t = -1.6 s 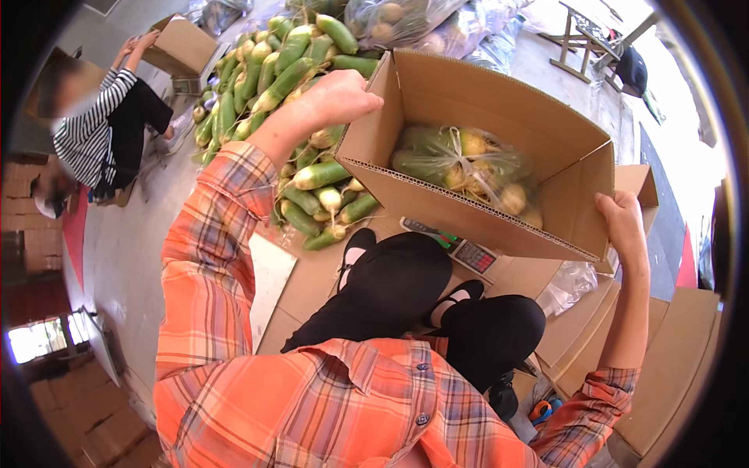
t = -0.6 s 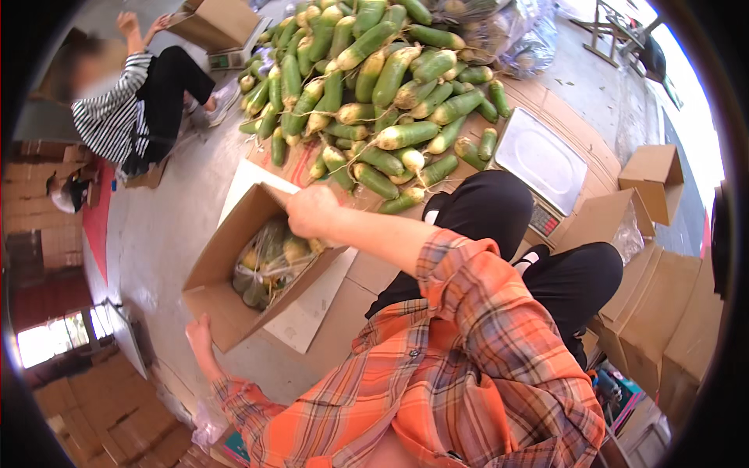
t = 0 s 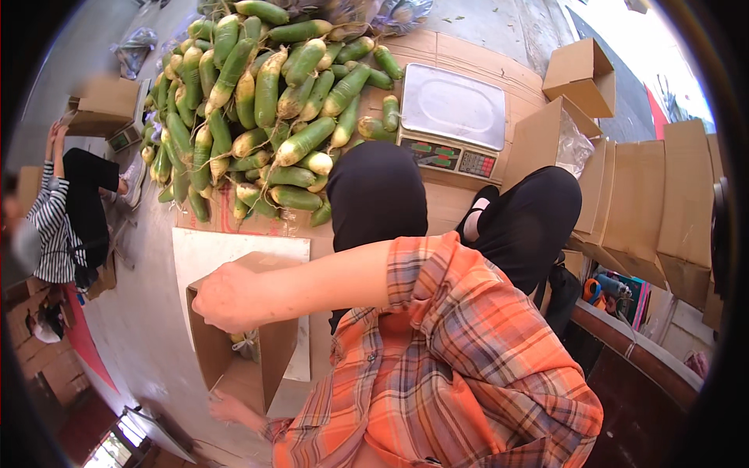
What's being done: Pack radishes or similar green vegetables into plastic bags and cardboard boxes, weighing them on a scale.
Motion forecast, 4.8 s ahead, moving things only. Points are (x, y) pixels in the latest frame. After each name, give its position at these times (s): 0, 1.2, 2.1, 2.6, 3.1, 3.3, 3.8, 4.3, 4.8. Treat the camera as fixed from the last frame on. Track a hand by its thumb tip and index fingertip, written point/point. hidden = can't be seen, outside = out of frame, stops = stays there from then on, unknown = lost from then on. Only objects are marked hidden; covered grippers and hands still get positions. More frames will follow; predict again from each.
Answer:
cardboard box with bagged radishes: (246, 333) hidden (207, 320) stops
thin translucent plastic bag: (573, 146) (573, 146) (562, 147) (585, 169) (594, 178) (584, 181) (582, 181) (595, 200) (443, 48)
left hand: (216, 390)/(211, 398) (408, 98)/(406, 96) (434, 105)/(431, 101) (483, 115)/(479, 116) (606, 165)/(599, 175) (597, 185)/(596, 190) (612, 215)/(613, 218) (636, 226)/(637, 229) outside
right hand: (219, 321)/(226, 311) (599, 218)/(594, 218) (565, 161)/(558, 164) (617, 195)/(609, 174) (614, 214)/(606, 192) (603, 222)/(595, 206) (591, 204)/(594, 197) (582, 168)/(588, 160) (544, 130)/(541, 121)

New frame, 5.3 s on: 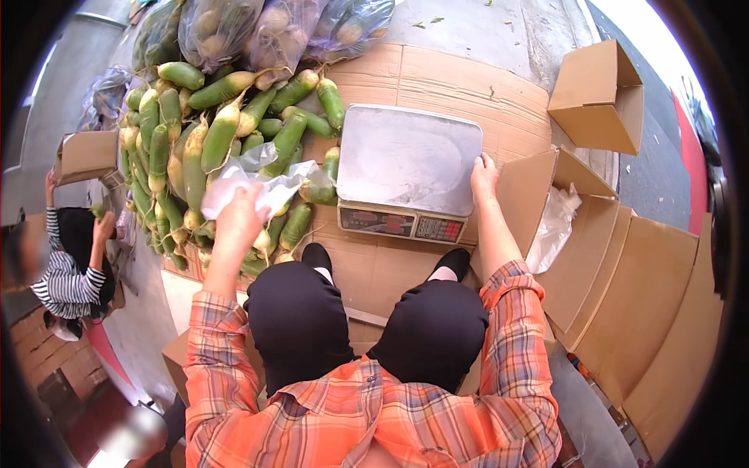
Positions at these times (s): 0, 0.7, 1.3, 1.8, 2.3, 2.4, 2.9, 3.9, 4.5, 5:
thin translucent plastic bag: (260, 187) (289, 167) (290, 167) (277, 188) (199, 198) (210, 184) (271, 195) (377, 282) (382, 208) (354, 282)
digital weighing scale: (408, 170) (408, 167) (408, 168) (411, 187) stops
left hand: (266, 208)/(261, 184) (348, 159)/(341, 162) (346, 159)/(340, 163) (267, 164)/(271, 166) (113, 225)/(139, 187) (108, 214)/(131, 172) (152, 192)/(165, 164) (372, 257)/(374, 250) (258, 243)/(241, 235) (361, 263)/(300, 195)
right hand: (478, 158)/(484, 154) (484, 151)/(483, 151) (482, 152)/(482, 153) (460, 143)/(459, 140) (381, 214)/(386, 202) (371, 224)/(379, 207) (403, 233)/(377, 213) (370, 229)/(389, 243) (554, 144)/(543, 139) (407, 256)/(415, 249)

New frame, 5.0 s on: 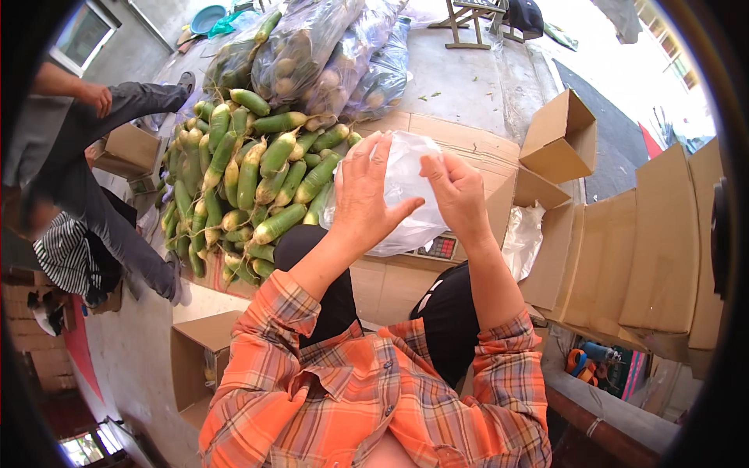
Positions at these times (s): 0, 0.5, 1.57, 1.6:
thin translucent plastic bag: (400, 193) (436, 114) (432, 233) (433, 232)
left hand: (402, 189)/(383, 137) (275, 134)/(285, 109) (364, 189)/(371, 184) (367, 190)/(374, 185)
right hand: (432, 161)/(432, 176) (544, 161)/(538, 136) unknown

